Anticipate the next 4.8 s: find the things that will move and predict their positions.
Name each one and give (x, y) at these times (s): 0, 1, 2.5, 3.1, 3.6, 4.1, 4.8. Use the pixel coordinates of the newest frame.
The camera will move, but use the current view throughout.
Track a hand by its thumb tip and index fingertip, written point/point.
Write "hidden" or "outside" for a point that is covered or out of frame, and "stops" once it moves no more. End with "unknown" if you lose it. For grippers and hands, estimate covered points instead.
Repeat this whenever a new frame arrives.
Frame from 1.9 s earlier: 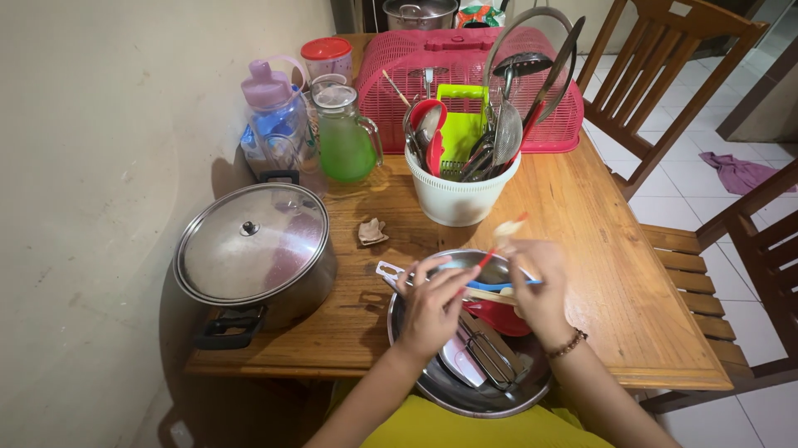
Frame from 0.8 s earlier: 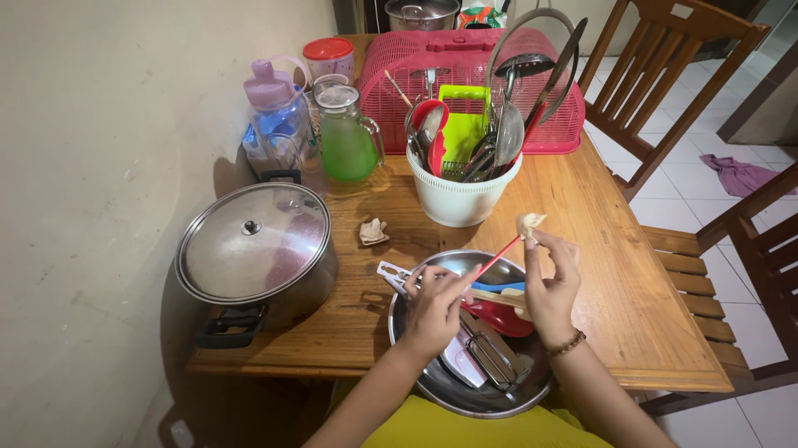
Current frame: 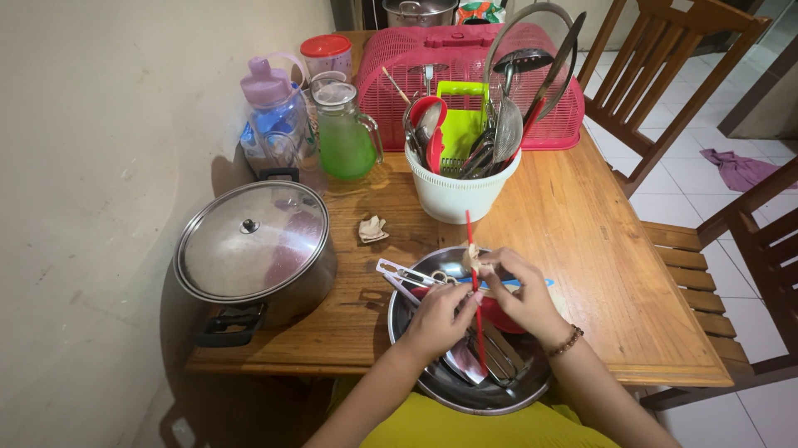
red plastic chopstick: (476, 292) (460, 289) (455, 298) (460, 295) (456, 295) (456, 296) (462, 299)
crumpled beige tissue: (473, 259) (486, 249) (555, 223) (501, 237) (491, 245) (484, 256) (495, 243)
left hand: (481, 301)/(480, 292) (469, 287)/(469, 280) (467, 292)/(469, 275) (473, 294)/(478, 275) (469, 285)/(475, 268) (469, 289)/(473, 271) (479, 293)/(475, 272)
right hand: (483, 264)/(478, 262) (488, 261)/(483, 254) (562, 225)/(564, 217) (495, 258)/(491, 246) (490, 261)/(485, 252) (482, 264)/(478, 259) (492, 260)/(485, 254)

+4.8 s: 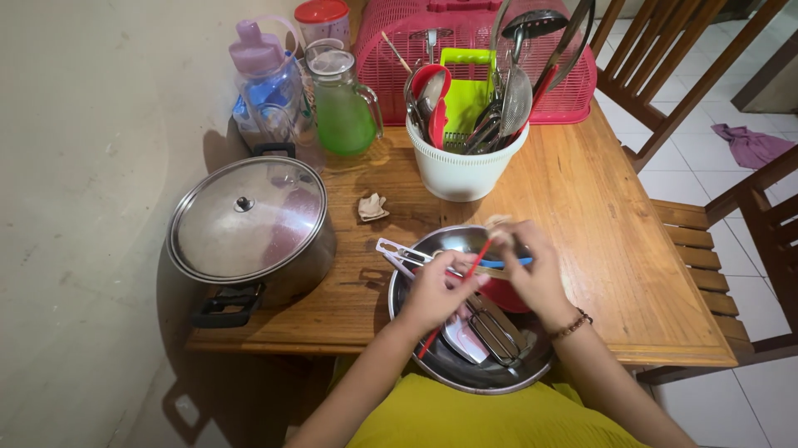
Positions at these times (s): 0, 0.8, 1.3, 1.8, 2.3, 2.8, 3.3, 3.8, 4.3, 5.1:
red plastic chopstick: (464, 283) (463, 283) (473, 282) (467, 270) (466, 272) (470, 268) (472, 270) (477, 272) (469, 267) (435, 242)
crumpled beige tissue: (500, 225) (485, 245) (511, 220) (476, 247) (484, 237) (486, 239) (489, 238) (509, 222) (482, 239) (496, 243)
left hand: (482, 277)/(478, 255) (474, 270)/(481, 264) (486, 283)/(487, 256) (467, 266)/(479, 257) (466, 265)/(477, 260) (472, 272)/(476, 254) (474, 279)/(480, 262) (476, 280)/(477, 251) (469, 268)/(480, 257) (438, 256)/(456, 236)
right hand: (497, 243)/(489, 237) (487, 251)/(483, 245) (503, 237)/(501, 229) (479, 260)/(475, 255) (486, 249)/(483, 243) (486, 251)/(482, 247) (488, 249)/(485, 242) (509, 238)/(505, 232) (489, 253)/(484, 251) (492, 247)/(493, 240)

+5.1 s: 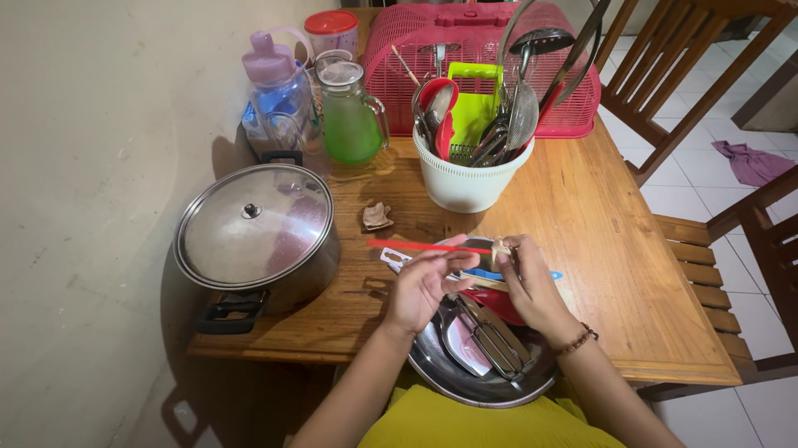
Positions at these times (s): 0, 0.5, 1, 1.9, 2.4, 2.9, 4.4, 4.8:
red plastic chopstick: (441, 248) (425, 235) (483, 260) (481, 259) (478, 263) stops
crumpled beige tissue: (503, 250) (521, 231) (481, 251) (505, 235) (539, 222) (492, 249) (533, 234) (511, 239)
left hand: (445, 261)/(463, 242) (451, 252)/(468, 266) (477, 278)/(489, 273) (478, 276)/(479, 257) (466, 276)/(477, 266) (466, 276)/(475, 265) (458, 282)/(473, 273) (460, 281)/(475, 270)
right hand: (498, 254)/(499, 246) (525, 246)/(525, 238) (486, 267)/(473, 255) (507, 250)/(501, 239) (530, 237)/(526, 232) (487, 256)/(484, 247) (519, 243)/(517, 236) (505, 251)/(498, 242)

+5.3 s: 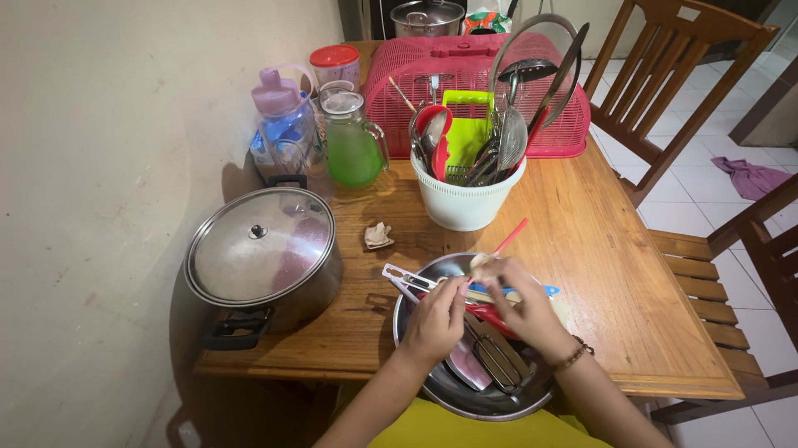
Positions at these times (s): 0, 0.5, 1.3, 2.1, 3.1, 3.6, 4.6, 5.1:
crumpled beige tissue: (483, 264) (500, 257) (515, 247) (491, 265) (499, 256) (513, 249) (513, 253) (483, 266)
left hand: (469, 291)/(473, 281) (465, 294)/(471, 283) (472, 295)/(474, 285) (466, 294)/(477, 278) (450, 300)/(470, 284) (449, 300)/(470, 285) (452, 299)/(473, 291) (460, 293)/(471, 276)
right hand: (484, 279)/(478, 271) (494, 269)/(492, 264) (514, 259)/(509, 254) (492, 273)/(490, 267) (500, 265)/(494, 259) (512, 256)/(506, 253) (511, 260)/(508, 257) (490, 273)/(488, 267)

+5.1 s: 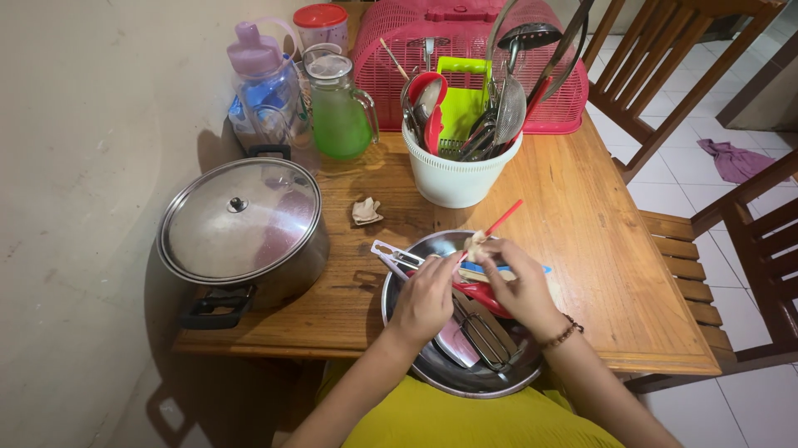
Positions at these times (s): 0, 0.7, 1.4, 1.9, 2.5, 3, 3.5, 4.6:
red plastic chopstick: (469, 251) (476, 254) (477, 260) (474, 264) (474, 268) (478, 268) (461, 260) (477, 266)
crumpled beige tissue: (476, 245) (494, 229) (501, 233) (485, 246) (496, 238) (511, 224) (511, 229) (499, 231)
left hand: (451, 272)/(463, 255) (466, 278)/(473, 253) (468, 279)/(477, 258) (473, 283)/(478, 260) (464, 285)/(478, 270) (463, 290)/(481, 274) (463, 271)/(463, 258) (469, 276)/(477, 263)
right hand: (483, 252)/(481, 246) (496, 245)/(494, 241) (499, 245)/(497, 239) (489, 249)/(485, 245) (484, 250)/(483, 245) (507, 239)/(499, 230) (533, 231)/(525, 225) (493, 254)/(484, 250)

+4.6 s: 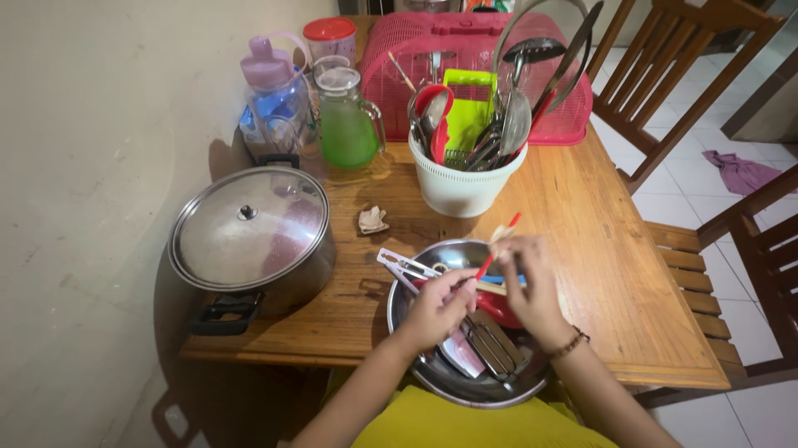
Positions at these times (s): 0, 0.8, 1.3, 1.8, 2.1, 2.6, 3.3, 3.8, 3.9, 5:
red plastic chopstick: (480, 274) (471, 276) (475, 281) (477, 283) (479, 274) (484, 277) (470, 273) (470, 265) (464, 266) (460, 264)
crumpled beige tissue: (503, 239) (512, 232) (496, 251) (522, 227) (508, 231) (506, 236) (477, 252) (486, 253) (477, 268) (522, 241)
left hand: (473, 283)/(480, 271) (475, 294)/(479, 272) (468, 296)/(483, 282) (475, 291)/(481, 275) (469, 284)/(482, 277) (477, 287)/(493, 303) (472, 286)/(483, 270) (474, 286)/(483, 262) (473, 283)/(482, 260) (453, 284)/(472, 256)
right hand: (496, 262)/(487, 258) (512, 248)/(504, 238) (500, 256)/(498, 259) (512, 243)/(507, 236) (503, 252)/(495, 245) (507, 248)/(504, 242) (481, 275)/(472, 266) (485, 276)/(477, 268) (475, 285)/(470, 277) (520, 248)/(519, 241)

